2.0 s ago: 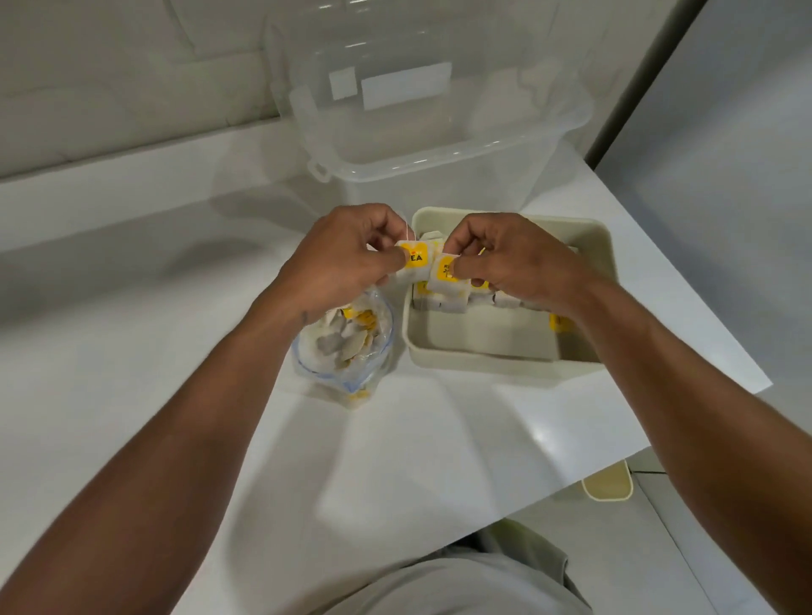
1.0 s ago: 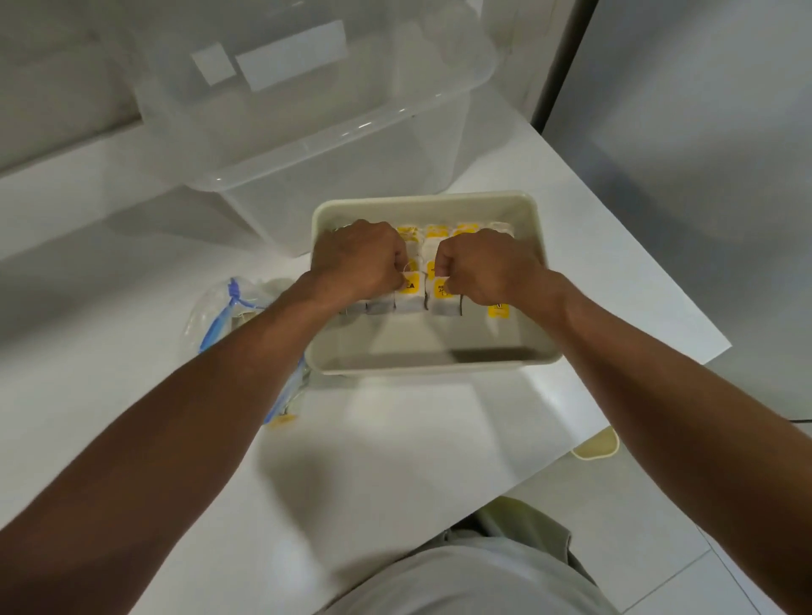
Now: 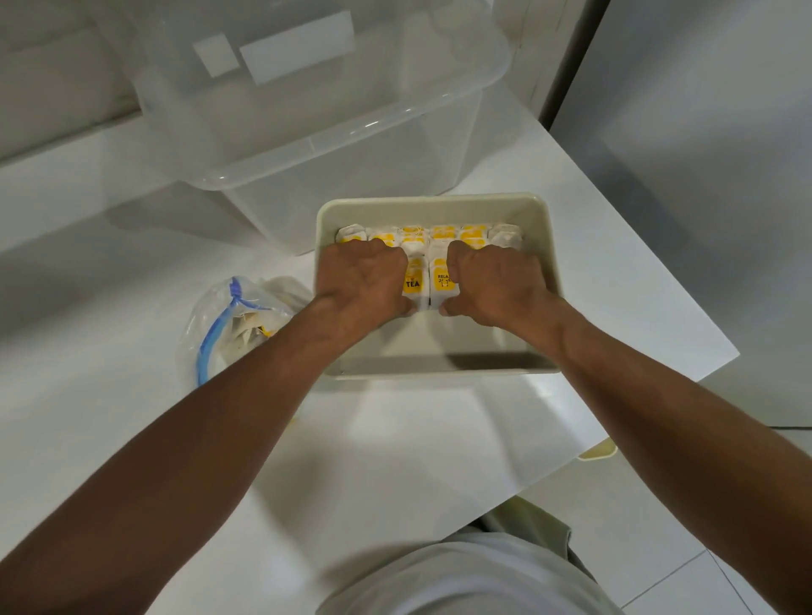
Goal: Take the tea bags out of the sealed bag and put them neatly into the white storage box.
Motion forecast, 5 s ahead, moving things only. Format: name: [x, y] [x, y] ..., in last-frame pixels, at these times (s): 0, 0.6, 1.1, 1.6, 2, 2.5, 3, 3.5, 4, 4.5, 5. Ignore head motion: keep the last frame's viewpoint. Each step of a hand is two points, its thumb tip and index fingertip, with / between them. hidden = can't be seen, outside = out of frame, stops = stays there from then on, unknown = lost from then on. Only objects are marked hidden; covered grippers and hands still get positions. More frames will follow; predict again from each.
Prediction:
white tea bag with yellow tag: [443, 283] hidden hidden [401, 301] [401, 301] hidden hidden hidden hidden hidden hidden
white tea bag: hidden hidden hidden hidden [261, 361] [259, 347] [274, 350] [270, 339] [264, 354] [264, 343] [258, 349]
left hand: [417, 296]/[392, 267] [407, 311]/[378, 297] [254, 359]/[245, 346] [277, 373]/[261, 365] [249, 367]/[255, 364] [251, 359]/[258, 349] [254, 361]/[264, 358] [217, 317]/[227, 315] [218, 328]/[229, 314] [225, 354]/[249, 317] [235, 359]/[246, 356]
right hand: [436, 301]/[456, 259] [400, 307]/[418, 297] [279, 353]/[291, 339] [261, 349]/[253, 351] [253, 352]/[257, 348] [258, 330]/[263, 324] [275, 326]/[275, 322] [271, 323]/[272, 315] [256, 351]/[260, 334] [270, 328]/[265, 325] [259, 333]/[253, 334]

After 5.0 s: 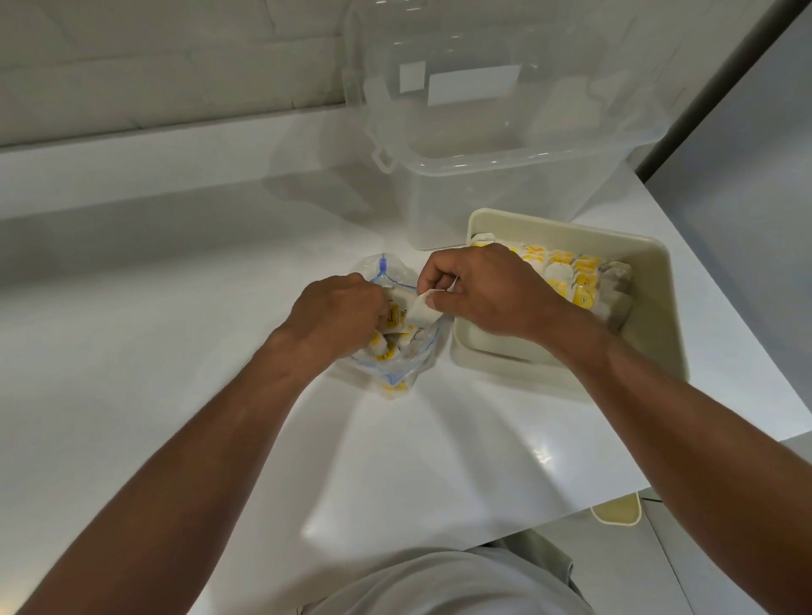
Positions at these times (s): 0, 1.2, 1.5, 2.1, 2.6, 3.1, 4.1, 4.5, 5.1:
white tea bag with yellow tag: [391, 314] [419, 274] [455, 266] [555, 293] [596, 332] [585, 313] stops
white tea bag: [424, 309] [454, 285] [487, 281] [603, 301] [642, 333] [627, 319] hidden hidden hidden
left hand: [376, 320]/[381, 321] [422, 272]/[436, 262] [454, 261]/[469, 256] [552, 279]/[563, 279] [587, 315]/[597, 314] [579, 296]/[592, 295] [569, 330]/[590, 323] [571, 316]/[570, 299] [507, 294]/[507, 280]
right hand: [427, 297]/[425, 295] [460, 277]/[445, 270] [484, 269]/[485, 260] [608, 282]/[597, 279] [638, 298]/[631, 301] [637, 276]/[626, 283] [624, 321]/[633, 338] [585, 317]/[583, 297] [526, 294]/[520, 276]

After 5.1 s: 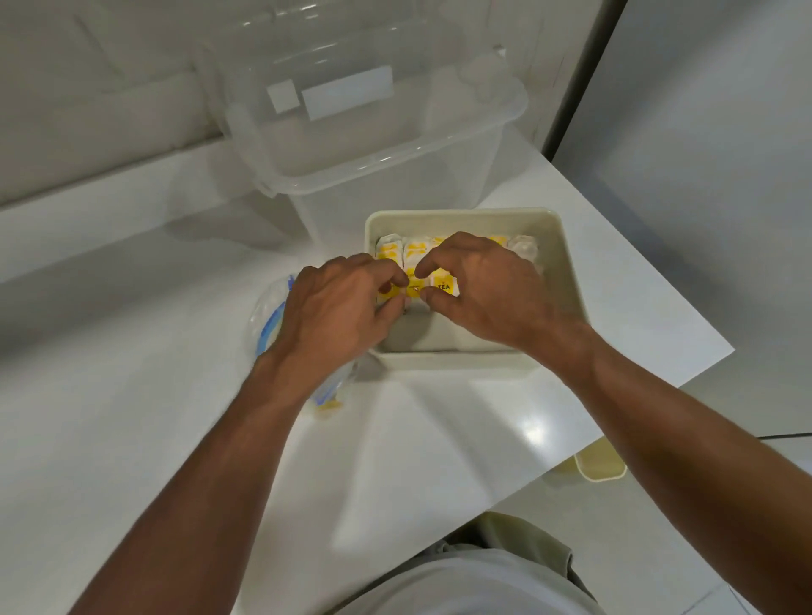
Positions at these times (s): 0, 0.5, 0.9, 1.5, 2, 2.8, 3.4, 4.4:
white tea bag with yellow tag: hidden hidden [303, 342] [302, 338] [298, 341] [308, 336] [276, 316] [297, 304]
white tea bag with yellow tag: hidden hidden [319, 342] [312, 345] [312, 305] [315, 309] [316, 289] [324, 302]
left hand: [404, 294]/[404, 279] [298, 311]/[314, 300] [287, 343]/[298, 321] [298, 330]/[296, 329] [281, 321]/[290, 317] [323, 342]/[297, 333] [320, 309]/[305, 302] [297, 295]/[301, 296]
right hand: [423, 289]/[417, 273] [337, 314]/[331, 301] [322, 323]/[309, 310] [313, 331]/[308, 307] [323, 297]/[326, 294] [324, 300]/[328, 298] [322, 282]/[325, 279] [330, 289]/[332, 286]

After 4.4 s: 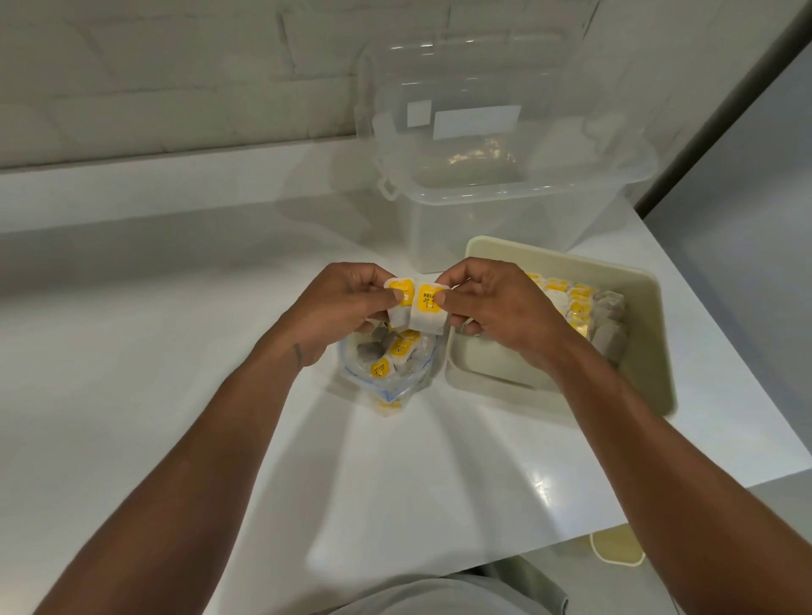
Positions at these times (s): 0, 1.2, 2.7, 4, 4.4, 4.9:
white tea bag with yellow tag: [400, 302] [486, 329] hidden [473, 325] stops
white tea bag with yellow tag: [429, 307] [517, 345] hidden hidden hidden hidden
left hand: [402, 294]/[404, 296] [486, 308]/[488, 310] [480, 333]/[469, 337] [422, 322]/[433, 316] [383, 359]/[379, 349] [388, 363]/[373, 361]
right hand: [435, 297]/[436, 294] [518, 345]/[518, 338] [496, 361]/[497, 352] [490, 331]/[486, 328] [427, 333]/[424, 331] [395, 332]/[385, 338]

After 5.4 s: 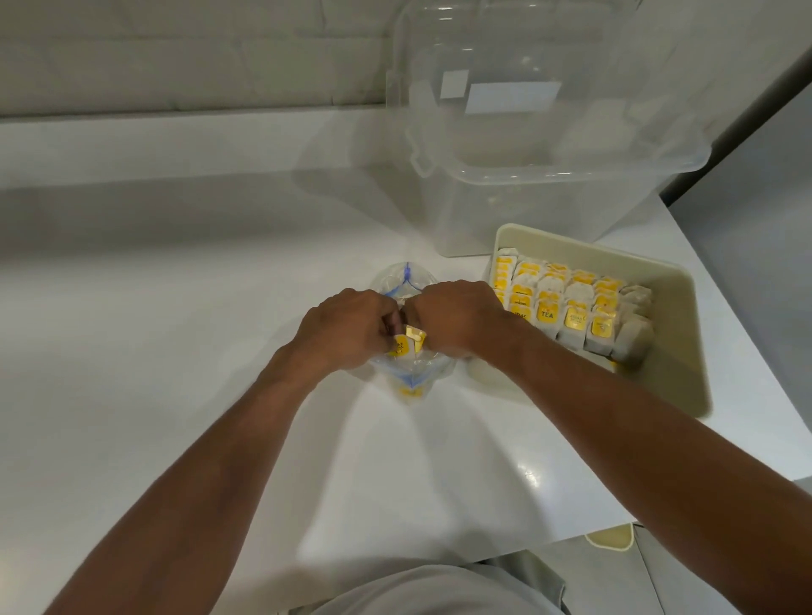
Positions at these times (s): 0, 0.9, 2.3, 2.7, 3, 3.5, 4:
white tea bag with yellow tag: [398, 345] [401, 303] [413, 295] [448, 279] [503, 273] [581, 295] [582, 316]
white tea bag with yellow tag: [416, 339] [430, 302] [442, 304] [480, 294] [530, 290] [616, 308] [613, 327]
left hand: [396, 342]/[394, 338] [395, 293]/[392, 293] [421, 291]/[424, 279] [442, 272]/[452, 268] [499, 261]/[509, 259] [574, 286]/[588, 283] [578, 304]/[585, 301]
right hand: [419, 326]/[417, 323] [433, 292]/[423, 290] [443, 303]/[438, 292] [482, 287]/[477, 283] [531, 282]/[525, 277] [620, 300]/[610, 293] [622, 321]/[612, 313]

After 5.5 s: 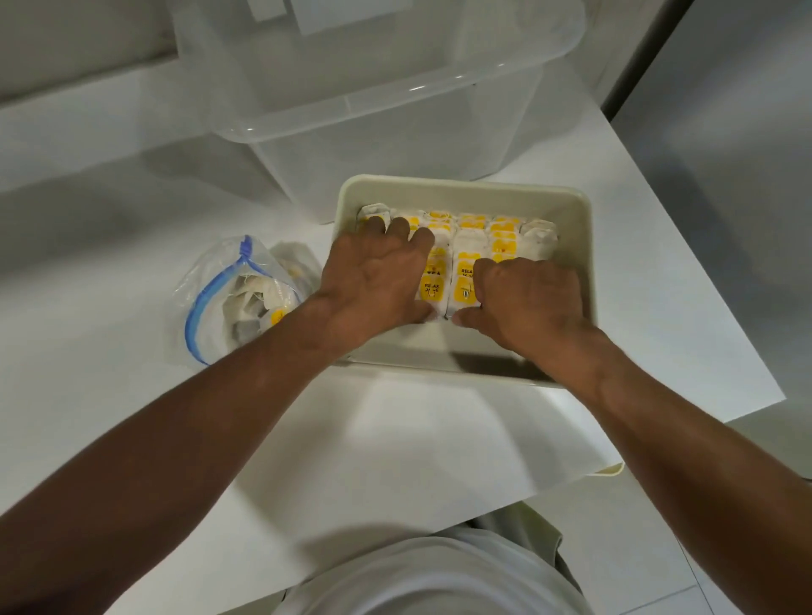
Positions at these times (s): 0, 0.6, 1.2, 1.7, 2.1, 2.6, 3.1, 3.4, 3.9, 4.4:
white tea bag with yellow tag: [464, 293] [461, 288] hidden hidden hidden [395, 310] hidden hidden hidden hidden
white tea bag with yellow tag: [275, 318] [275, 318] [278, 319] [279, 319] [270, 320] [255, 299] [297, 287] [295, 282] [281, 291] [241, 352]
white tea bag with yellow tag: hidden hidden hidden hidden hidden hidden hidden [267, 310] [245, 304] [221, 295]
left hand: [435, 302]/[418, 239] [435, 296]/[416, 255] [354, 259]/[336, 254] [280, 320]/[271, 321] [277, 323]/[250, 309] [264, 333]/[236, 288] [276, 300]/[269, 297] [256, 300]/[250, 293] [238, 273]/[252, 275] [232, 269]/[231, 251]
right hand: [447, 306]/[480, 277] [448, 296]/[475, 260] [408, 288]/[443, 282] [285, 308]/[311, 303] [262, 315]/[284, 311] [248, 295]/[268, 297] [295, 286]/[306, 290] [298, 282]/[307, 285] [279, 291]/[285, 288] [233, 341]/[223, 332]

